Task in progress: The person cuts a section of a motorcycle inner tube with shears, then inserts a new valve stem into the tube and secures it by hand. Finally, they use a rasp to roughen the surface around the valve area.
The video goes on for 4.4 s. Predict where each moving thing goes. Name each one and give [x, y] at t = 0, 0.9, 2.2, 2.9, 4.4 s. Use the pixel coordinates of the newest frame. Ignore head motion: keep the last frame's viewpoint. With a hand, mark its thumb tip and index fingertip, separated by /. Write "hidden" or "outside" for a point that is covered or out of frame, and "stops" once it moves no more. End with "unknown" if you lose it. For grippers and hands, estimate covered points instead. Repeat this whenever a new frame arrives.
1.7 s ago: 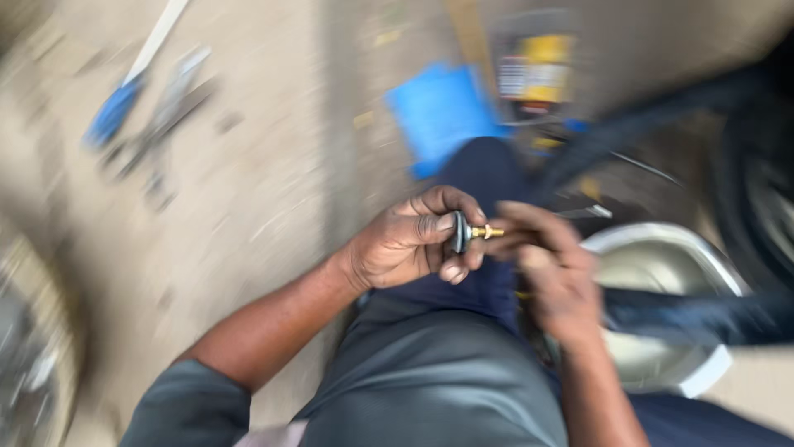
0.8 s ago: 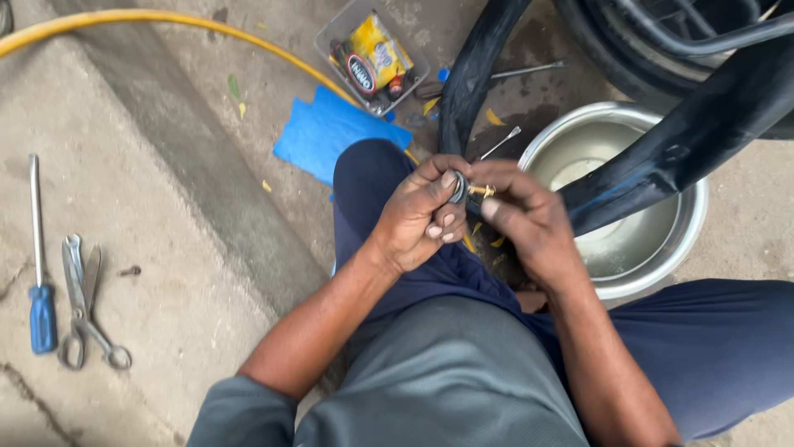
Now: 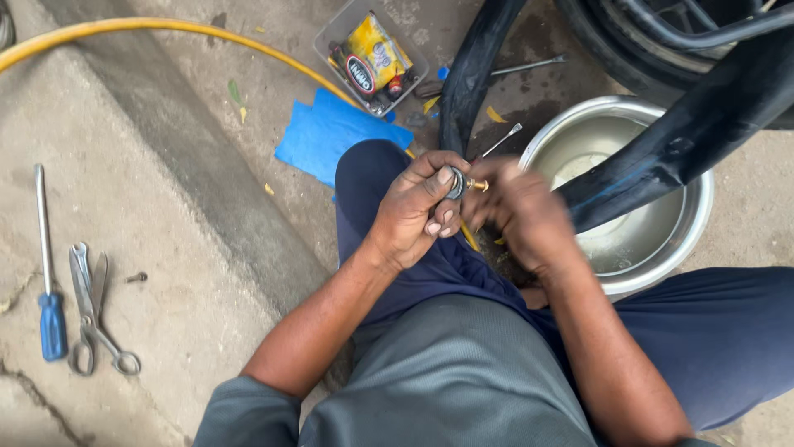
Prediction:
brass valve stem with rubber base: [463, 184] [470, 186] [477, 206] [481, 195] [493, 194]
left hand: [446, 170]/[462, 169] [455, 173]/[468, 171] [464, 190]/[478, 191] [468, 179]/[481, 183] [497, 212]/[507, 172]
right hand: [510, 170]/[475, 176] [499, 195]/[488, 178] [551, 155]/[506, 186] [529, 163]/[488, 204] [508, 204]/[495, 195]

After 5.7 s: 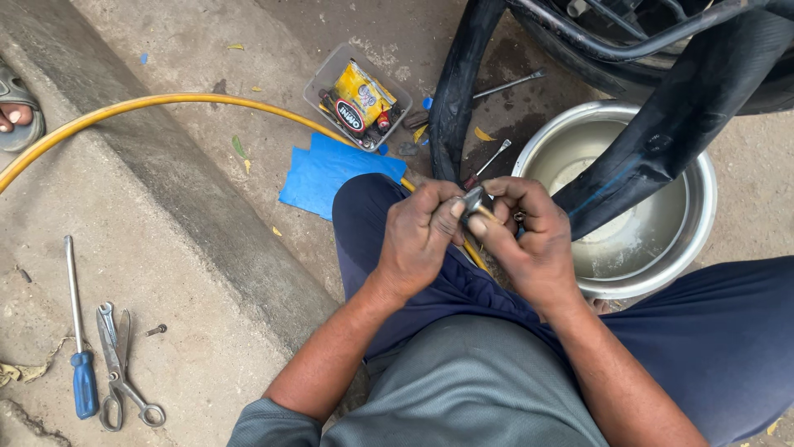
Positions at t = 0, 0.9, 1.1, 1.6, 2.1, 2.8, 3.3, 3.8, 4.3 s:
left hand: [460, 200]/[460, 203] [472, 211]/[466, 201] [469, 215]/[470, 201] [487, 225]/[473, 210] [481, 224]/[473, 211] [472, 205]/[466, 194] [476, 205]/[470, 200] [471, 199]/[469, 193] [469, 192]/[456, 193]
right hand: [481, 218]/[490, 188] [484, 212]/[486, 176] [490, 207]/[486, 173] [498, 206]/[490, 176] [498, 212]/[490, 176] [491, 202]/[491, 181] [497, 199]/[500, 175] [497, 192]/[496, 182] [479, 202]/[483, 181]

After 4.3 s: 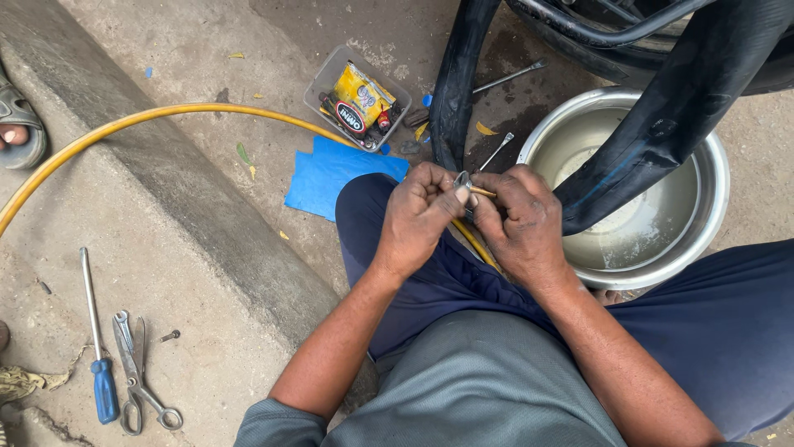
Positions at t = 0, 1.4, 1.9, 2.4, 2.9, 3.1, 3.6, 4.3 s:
brass valve stem with rubber base: [470, 187] [466, 185] [466, 181] [476, 180] [478, 191] [481, 189] [487, 178] [496, 172]
left hand: [463, 189]/[451, 191] [468, 200]/[455, 197] [457, 189]/[446, 190] [473, 196]/[460, 197] [473, 208]/[460, 205] [476, 206]/[467, 205] [479, 194]/[469, 191] [488, 192]/[484, 184]
right hand: [474, 199]/[477, 178] [469, 201]/[476, 174] [488, 190]/[479, 167] [481, 191]/[485, 173] [481, 201]/[486, 172] [491, 202]/[494, 168] [488, 188]/[499, 154] [497, 187]/[499, 169]

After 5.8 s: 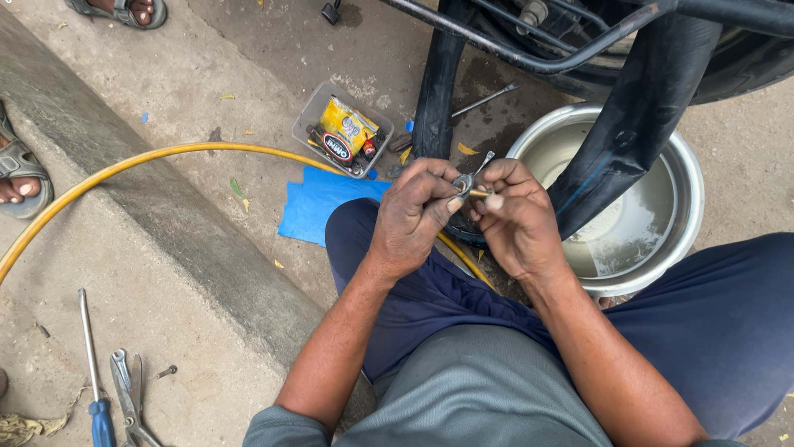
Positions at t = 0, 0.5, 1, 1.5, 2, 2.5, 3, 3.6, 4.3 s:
brass valve stem with rubber base: [469, 187] [464, 195] [452, 208] [463, 210] [439, 230] [436, 238] [463, 228] [471, 227] [493, 217]
black rubber inner tube: [593, 180] [593, 180] [593, 180] [593, 180] [593, 180] [593, 180] [593, 180] [593, 180] [576, 188]
left hand: [464, 199]/[454, 199] [464, 211]/[454, 207] [432, 201]/[425, 204] [433, 200]/[434, 206] [429, 212]/[436, 212] [436, 213]/[438, 220] [446, 219]/[449, 227] [375, 198]/[400, 210] [486, 177]/[493, 210]
right hand: [493, 200]/[490, 179] [486, 183]/[475, 187] [464, 203]/[461, 199] [488, 212]/[479, 209] [448, 245]/[443, 239] [449, 256]/[456, 262] [484, 240]/[473, 241] [492, 229]/[486, 218] [511, 224]/[517, 211]

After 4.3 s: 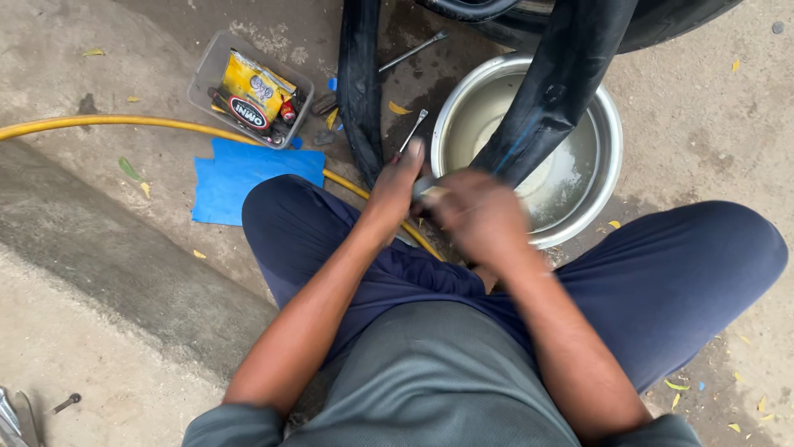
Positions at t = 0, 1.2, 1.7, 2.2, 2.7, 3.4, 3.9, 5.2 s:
brass valve stem with rubber base: [426, 192] [393, 168] [403, 167] [403, 153] [396, 156] [397, 156] [387, 147] [392, 149]
black rubber inner tube: [509, 155] [397, 150] [399, 145] [399, 130] [399, 136] [393, 137] [392, 124] [389, 131]
left hand: [417, 147]/[427, 182] [393, 176]/[376, 169] [388, 177]/[378, 158] [393, 172]/[383, 158] [388, 169]/[385, 156] [381, 170]/[383, 139] [384, 165]/[375, 140] [373, 166]/[379, 125]
right hand: [444, 199]/[451, 184] [401, 174]/[403, 154] [410, 167]/[416, 160] [412, 150]/[419, 139] [406, 164]/[403, 148] [404, 154]/[410, 152] [393, 147]/[401, 135] [396, 149]/[401, 146]

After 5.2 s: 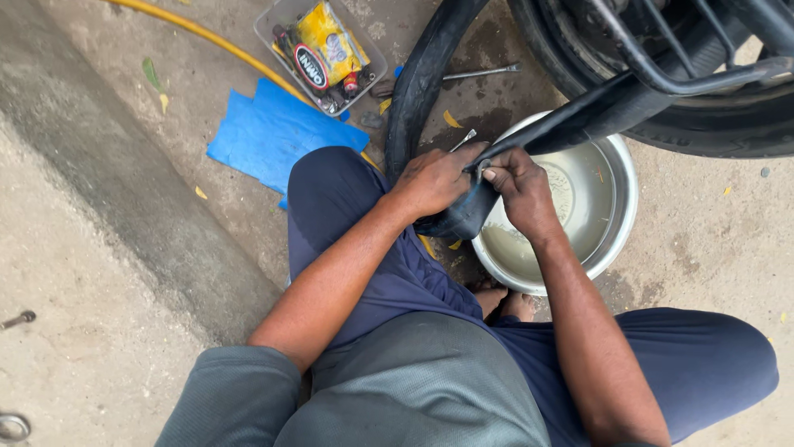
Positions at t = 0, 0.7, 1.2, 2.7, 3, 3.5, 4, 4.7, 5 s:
brass valve stem with rubber base: [481, 169] [476, 158] [473, 154] [481, 167] [478, 170] hidden hidden hidden hidden
black rubber inner tube: [493, 153] [488, 144] [488, 141] [496, 156] [501, 153] [497, 155] [501, 170] [509, 166] [509, 176]
left hand: [464, 181]/[482, 144] [467, 171]/[469, 149] [468, 156]/[466, 146] [475, 170]/[462, 167] [478, 175]/[464, 172] [469, 176]/[462, 168] [474, 192]/[468, 184] [478, 194]/[472, 190] [476, 194]/[469, 193]
right hand: [486, 171]/[491, 169] [481, 158]/[492, 159] [475, 155]/[489, 156] [490, 165]/[483, 183] [485, 166]/[487, 186] [484, 169]/[492, 177] [484, 184]/[496, 189] [493, 180]/[501, 188] [489, 192]/[501, 199]

